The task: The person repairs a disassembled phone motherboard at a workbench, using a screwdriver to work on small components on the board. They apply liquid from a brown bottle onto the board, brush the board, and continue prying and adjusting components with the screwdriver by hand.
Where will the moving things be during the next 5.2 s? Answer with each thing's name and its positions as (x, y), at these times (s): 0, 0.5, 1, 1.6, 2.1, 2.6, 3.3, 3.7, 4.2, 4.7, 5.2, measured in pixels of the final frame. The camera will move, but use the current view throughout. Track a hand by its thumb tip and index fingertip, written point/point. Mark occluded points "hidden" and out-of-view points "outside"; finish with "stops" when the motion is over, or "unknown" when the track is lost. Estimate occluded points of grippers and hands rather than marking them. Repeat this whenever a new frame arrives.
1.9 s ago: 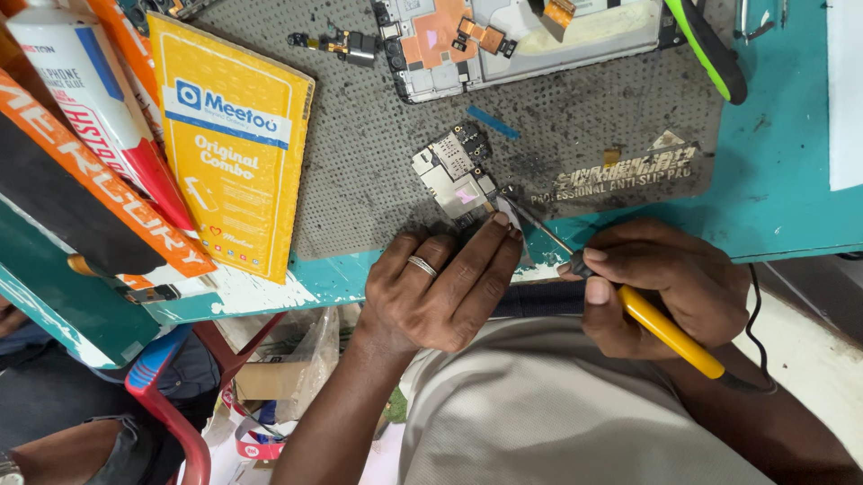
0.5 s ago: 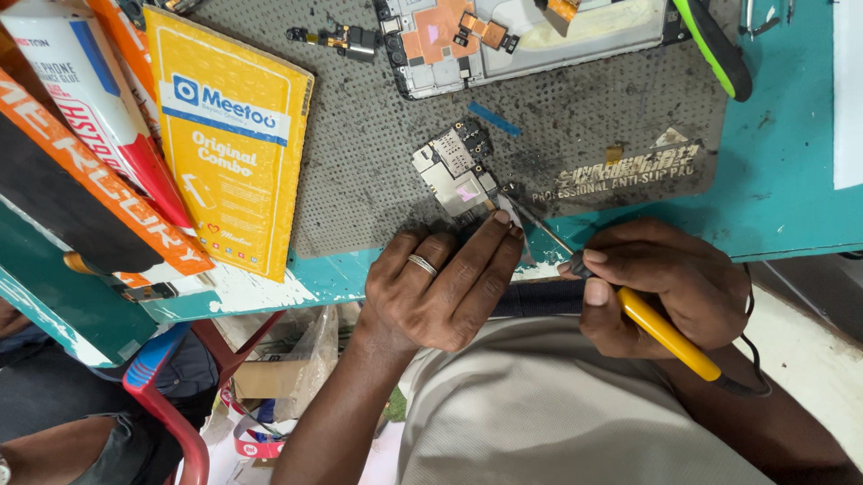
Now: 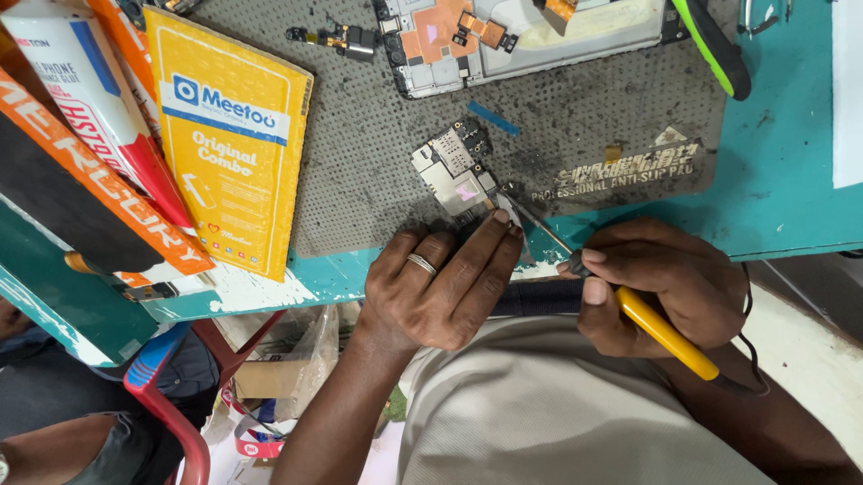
yellow-handled soldering iron: (627, 298) (644, 321) (696, 252) (664, 238) (631, 238) (631, 243) (630, 238) (633, 233) stops
silver scalpel blade: (519, 219) (531, 239) (548, 165) (507, 140) (488, 145) (488, 145) (486, 139) (488, 137) stops
right hand: (593, 261)/(606, 252) (604, 281)/(617, 276) (648, 242)/(668, 229) (618, 202)/(632, 189) (588, 201)/(598, 185) (588, 203)/(597, 188) (587, 197)/(598, 186) (590, 196)/(601, 185) (589, 195)/(600, 184) (586, 191)/(597, 181) (594, 192)/(605, 181)

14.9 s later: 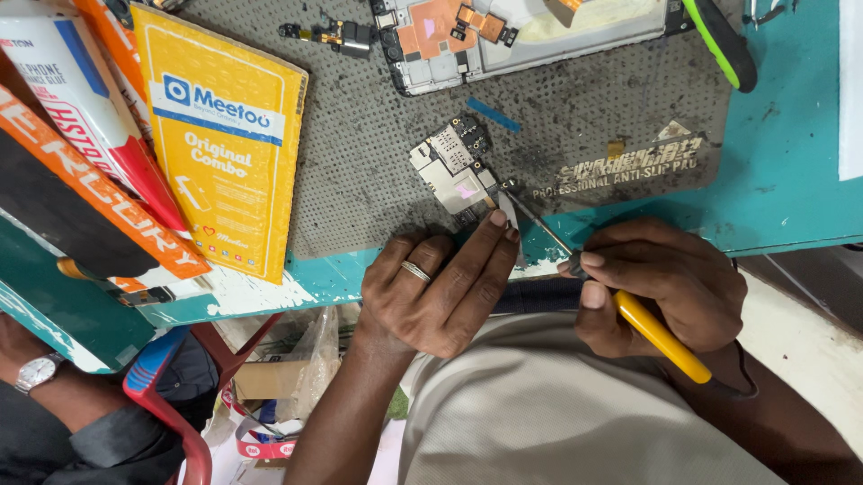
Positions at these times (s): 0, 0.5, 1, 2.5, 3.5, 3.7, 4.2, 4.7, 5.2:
yellow-handled soldering iron: (623, 300) (627, 302) (624, 302) (624, 300) (626, 299) (623, 300) (618, 292) (685, 276) (709, 268)
silver scalpel blade: (507, 213) (508, 212) (509, 212) (509, 212) (512, 211) (511, 212) (446, 190) (377, 166) (377, 195)
left hand: (497, 249)/(506, 228) (498, 250)/(506, 229) (499, 250)/(508, 229) (498, 247)/(509, 227) (500, 247)/(509, 227) (498, 248)/(509, 225) (417, 210)/(429, 199) (418, 215)/(381, 173) (421, 274)/(349, 237)
right hand: (590, 264)/(596, 254) (592, 266)/(601, 259) (588, 267)/(597, 258) (587, 266)/(592, 254) (587, 264)/(594, 252) (589, 267)/(599, 255) (590, 261)/(601, 248) (633, 258)/(639, 233) (705, 233)/(732, 179)

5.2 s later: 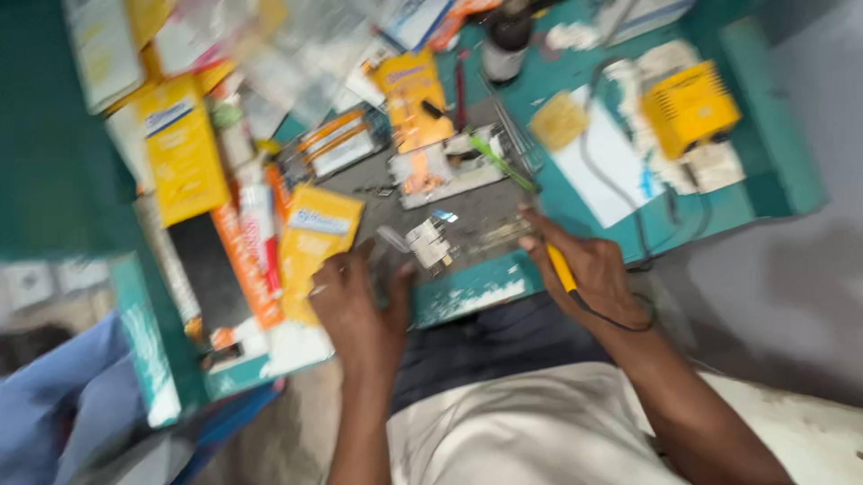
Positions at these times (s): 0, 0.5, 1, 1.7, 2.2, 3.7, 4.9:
yellow-handled soldering iron: (552, 249) (618, 250) (557, 309) (537, 157) (570, 82) (639, 206) (630, 131)
phone motherboard: (430, 242) (430, 242) (430, 242) (437, 235) (437, 236) (461, 280) (456, 272)
brown bottle: (507, 40) (507, 40) (507, 40) (507, 40) (507, 40) (562, 140) (550, 120)
left hand: (414, 265)/(381, 237) (438, 269)/(423, 259) (499, 342)/(471, 297) (447, 250)/(413, 210) (423, 235)/(404, 230) (440, 278)/(413, 278) (438, 268)/(412, 267)
right hand: (542, 233)/(536, 204) (625, 246)/(598, 242) (590, 346)/(532, 305) (514, 162)/(527, 154) (510, 100)/(550, 61) (583, 180)/(598, 212) (552, 153)/(590, 153)

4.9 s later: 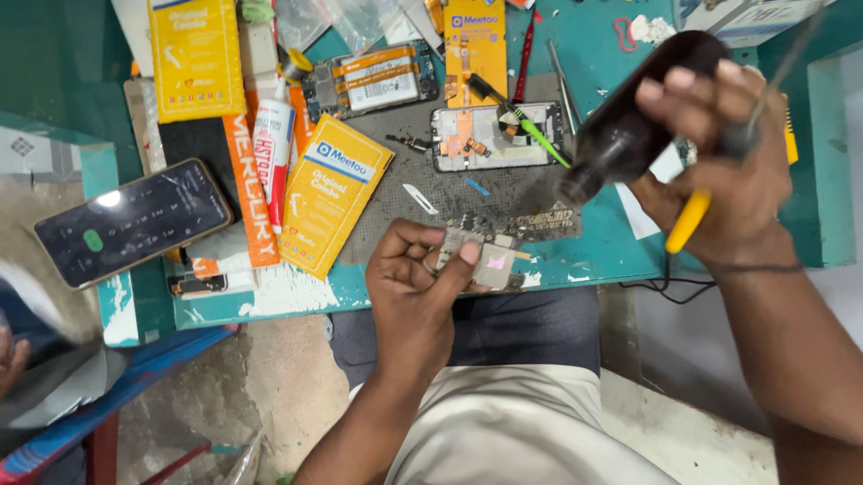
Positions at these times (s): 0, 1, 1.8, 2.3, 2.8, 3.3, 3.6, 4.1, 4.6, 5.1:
yellow-handled soldering iron: (728, 151) (757, 81) (772, 136) (765, 123) (772, 118) (785, 110) stops
phone motherboard: (480, 257) (455, 280) (433, 292) (430, 292) (424, 293) (433, 289) (445, 280) (442, 278) (454, 288) (439, 287)
brown bottle: (643, 117) (612, 47) stops
green and black toothbrush: (529, 127) (529, 127) (529, 127) (529, 127) (529, 127) (529, 127) (524, 126) (603, 146) (557, 250) (591, 224)
left hand: (469, 249)/(441, 242) (441, 273)/(421, 267) (412, 284)/(395, 275) (409, 286)/(392, 279) (402, 284)/(387, 279) (413, 280)/(399, 273) (422, 276)/(417, 259) (435, 273)/(417, 259) (454, 281)/(432, 267) (439, 280)/(410, 269)
right hand: (621, 155)/(677, 165) (730, 74)/(744, 63) (821, 160)/(794, 151) (795, 164)/(782, 149) (807, 161)/(782, 160) (679, 172)/(701, 163) (533, 154)/(537, 136) (595, 167)/(591, 139) (499, 301)/(539, 250) (555, 213)/(579, 221)

